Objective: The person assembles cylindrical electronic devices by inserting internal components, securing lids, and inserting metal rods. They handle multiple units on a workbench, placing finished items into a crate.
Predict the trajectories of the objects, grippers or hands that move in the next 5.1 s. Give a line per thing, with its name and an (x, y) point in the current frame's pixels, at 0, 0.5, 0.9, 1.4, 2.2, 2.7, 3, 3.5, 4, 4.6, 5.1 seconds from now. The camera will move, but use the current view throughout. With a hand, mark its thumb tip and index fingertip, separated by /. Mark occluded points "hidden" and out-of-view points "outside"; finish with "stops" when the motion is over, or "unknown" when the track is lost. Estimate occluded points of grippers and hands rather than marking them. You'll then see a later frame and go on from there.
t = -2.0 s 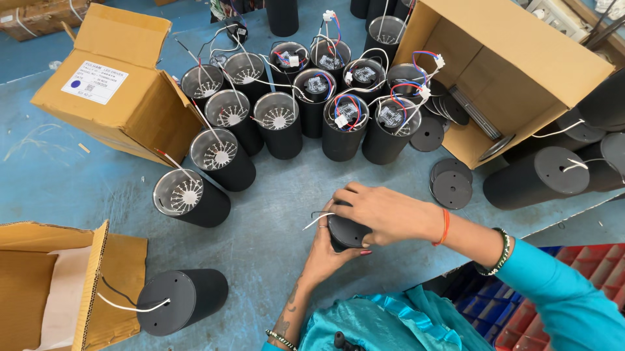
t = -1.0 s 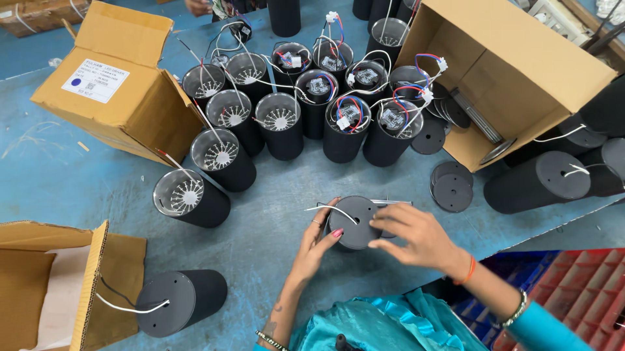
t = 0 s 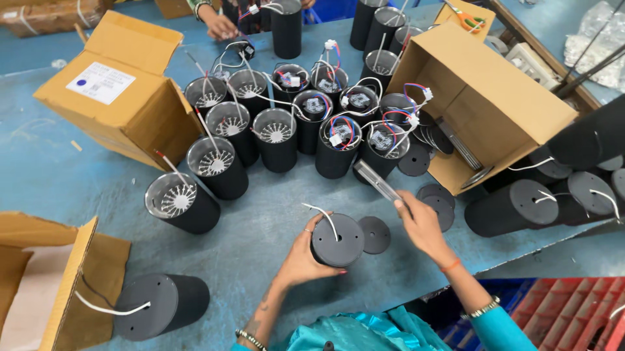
black cylindrical light housing with lid: (336, 241) (330, 229) (323, 221) (318, 218) (294, 224) (288, 227) (296, 225) (307, 209) (328, 215) (331, 231) (298, 229)
flat metal bar: (379, 182) (311, 192) (296, 185) (286, 183) (307, 162) (321, 145) (331, 116) (373, 141) (373, 152) (343, 188) (253, 214)
left hand: (343, 272)/(329, 213) (336, 256)/(320, 197) (329, 247)/(316, 188) (323, 243)/(310, 186) (257, 234)/(248, 202) (244, 242)/(244, 200) (244, 215)/(264, 202) (268, 215)/(253, 169) (312, 241)/(280, 179) (318, 267)/(293, 217) (317, 256)/(291, 207)
right hand: (391, 202)/(391, 190) (345, 206)/(335, 198) (334, 201)/(318, 193) (325, 206)/(303, 191) (321, 208)/(313, 178) (338, 197)/(310, 179) (352, 203)/(318, 171) (371, 178)/(336, 170) (377, 185)/(344, 180) (371, 197)/(339, 197) (294, 242)/(283, 197)

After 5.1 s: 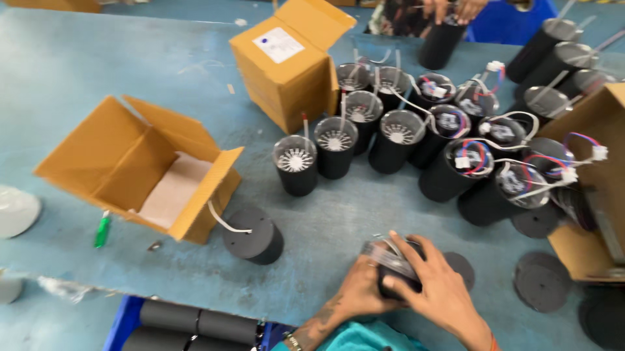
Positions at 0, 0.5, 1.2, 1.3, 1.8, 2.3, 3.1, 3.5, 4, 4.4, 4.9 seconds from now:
black cylindrical light housing with lid: (395, 268) (385, 267) (288, 261) (286, 249) (236, 205) (242, 212) stops
flat metal bar: (393, 261) (448, 216) (420, 220) (409, 219) hidden hidden (559, 269) (559, 273) (561, 272) (521, 257) (512, 251)
black cylindrical light housing with wired driver: (455, 170) (455, 170) (455, 170) (455, 170) (455, 170) (455, 170) (452, 168) (450, 170) (444, 182) (400, 245) (397, 243)
black cylindrical light housing with lid: (253, 236) (253, 236) (253, 236) (251, 218) (214, 170) (218, 179) stops
left hand: (405, 305)/(397, 244) (395, 294)/(371, 237) (321, 271)/(251, 258) (317, 261)/(239, 251) (271, 213)/(207, 195) (335, 245)/(291, 226) (473, 186)/(482, 122) (460, 185)/(484, 132) (448, 201)/(475, 154) (403, 275)/(426, 222) (384, 234)/(386, 215)
right hand: (391, 281)/(396, 234) (457, 254)/(464, 238) (440, 239)/(445, 224) (435, 232)/(439, 218) unknown

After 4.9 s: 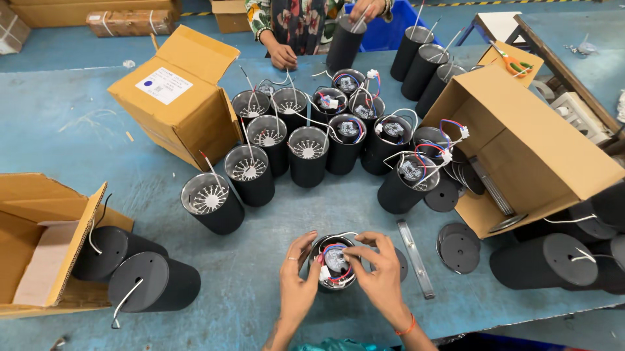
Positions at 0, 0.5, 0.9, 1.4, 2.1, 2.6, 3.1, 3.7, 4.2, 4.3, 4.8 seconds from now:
round black lid: (460, 253) (460, 253) (460, 253) (460, 253) (460, 253) (460, 253) (460, 253) (460, 253) (451, 244) (443, 236) (378, 248)
left hand: (319, 259)/(316, 239) (322, 262)/(323, 252) (319, 264)/(329, 250) (320, 267)/(330, 251) (335, 290)/(323, 261) (338, 285)/(332, 253) (347, 277)/(353, 256) (363, 268)/(377, 257) (362, 254)/(377, 242) (362, 253)/(374, 240) (363, 252)/(367, 248)
right hand: (347, 256)/(349, 246) (350, 252)/(356, 245) (351, 256)/(351, 250) (349, 268)/(348, 251) (349, 273)/(347, 264) (347, 239)/(353, 212) (363, 244)/(360, 237) (394, 250)/(396, 240) (432, 251)/(452, 220) (425, 241)/(441, 210) (390, 249)/(373, 217)

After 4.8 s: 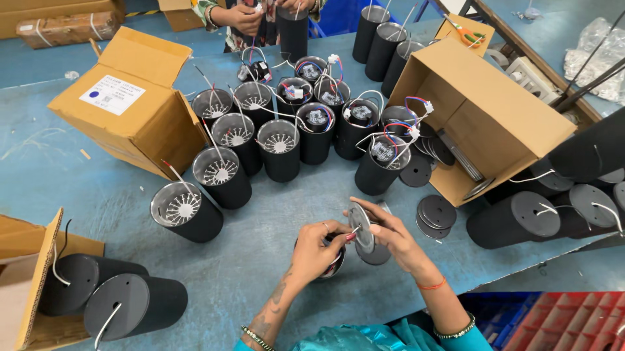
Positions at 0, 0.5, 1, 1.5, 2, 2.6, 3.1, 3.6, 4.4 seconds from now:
black cylindrical light housing with wired driver: (325, 256) (326, 258) (327, 256) (326, 258) (322, 256) (318, 262) (318, 265) (319, 270) (334, 282)
round black lid: (361, 229) (354, 225) (354, 225) (345, 229) (330, 245) (319, 255) (320, 257) (320, 260) (335, 276)
left hand: (348, 236)/(350, 231) (343, 236)/(349, 232) (345, 235)/(346, 232) (335, 234)/(335, 220) (325, 245)/(323, 225) (324, 267)/(326, 260) (301, 277)/(293, 257) (337, 293)/(292, 236) (354, 305)/(330, 250)
right hand: (372, 228)/(353, 200) (363, 242)/(353, 204) (359, 241)/(352, 210) (342, 254)/(344, 209) (330, 271)/(341, 199) (316, 283)/(322, 211) (318, 288)/(315, 219) (328, 291)/(307, 246) (353, 302)/(314, 269)

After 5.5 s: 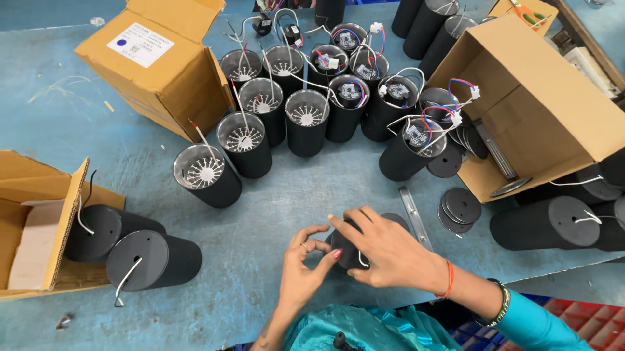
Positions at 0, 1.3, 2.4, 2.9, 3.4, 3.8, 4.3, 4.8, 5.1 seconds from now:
flat metal bar: (413, 215) (413, 215) (413, 215) (413, 215) (413, 215) (413, 215) (413, 215) (419, 214) (429, 208)
black cylindrical light housing with wired driver: (348, 250) (349, 252) (350, 253) (352, 251) (356, 248) (352, 235) stops
left hand: (335, 254)/(331, 252) (359, 285)/(334, 221) (362, 278)/(338, 221) (361, 278)/(339, 222) (344, 230)/(355, 217) (335, 229)/(339, 215) (340, 218)/(350, 210) (353, 258)/(334, 208) (359, 267)/(332, 201)
right hand: (354, 277)/(333, 218) (358, 272)/(345, 223) (371, 272)/(340, 227) (353, 268)/(374, 226) (375, 276)/(382, 249) (379, 258)/(378, 235) (358, 266)/(361, 245) (417, 232)/(424, 217) (434, 218)/(426, 203)

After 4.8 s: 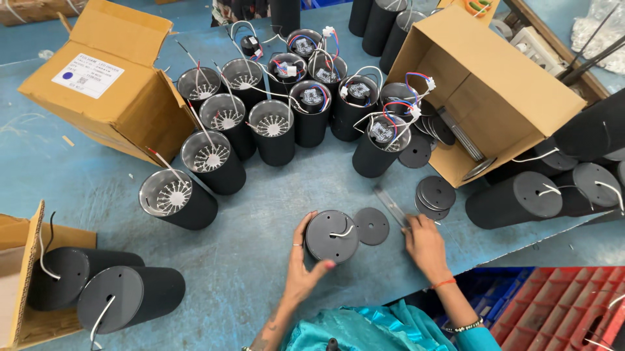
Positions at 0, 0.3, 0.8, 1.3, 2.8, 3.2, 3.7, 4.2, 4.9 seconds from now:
flat metal bar: (393, 209) (399, 202) (344, 225) (349, 219) (360, 214) (410, 216) (430, 251) (399, 200) (442, 205)
black cylindrical light housing with wired driver: (331, 238) (331, 238) (344, 240) (353, 238) (350, 244) (368, 242) (364, 243) (362, 245) (372, 241)
round black lid: (332, 236) (333, 235) (345, 237) (356, 234) (365, 242) (412, 235) (425, 252) hidden hidden
left hand: (335, 261)/(311, 214) (343, 269)/(309, 207) (362, 266)/(324, 211) (371, 266)/(321, 204) (374, 264)/(343, 207) (340, 250)/(322, 207) (318, 237)/(317, 202) (337, 244)/(341, 233) (326, 235)/(315, 229)
right hand: (397, 225)/(402, 210) (411, 210)/(401, 196) (364, 244)/(354, 221) (367, 240)/(363, 215) (351, 265)/(371, 205) (387, 245)/(406, 201) (423, 260)/(420, 223) (408, 204)/(363, 201) (455, 222)/(398, 194)

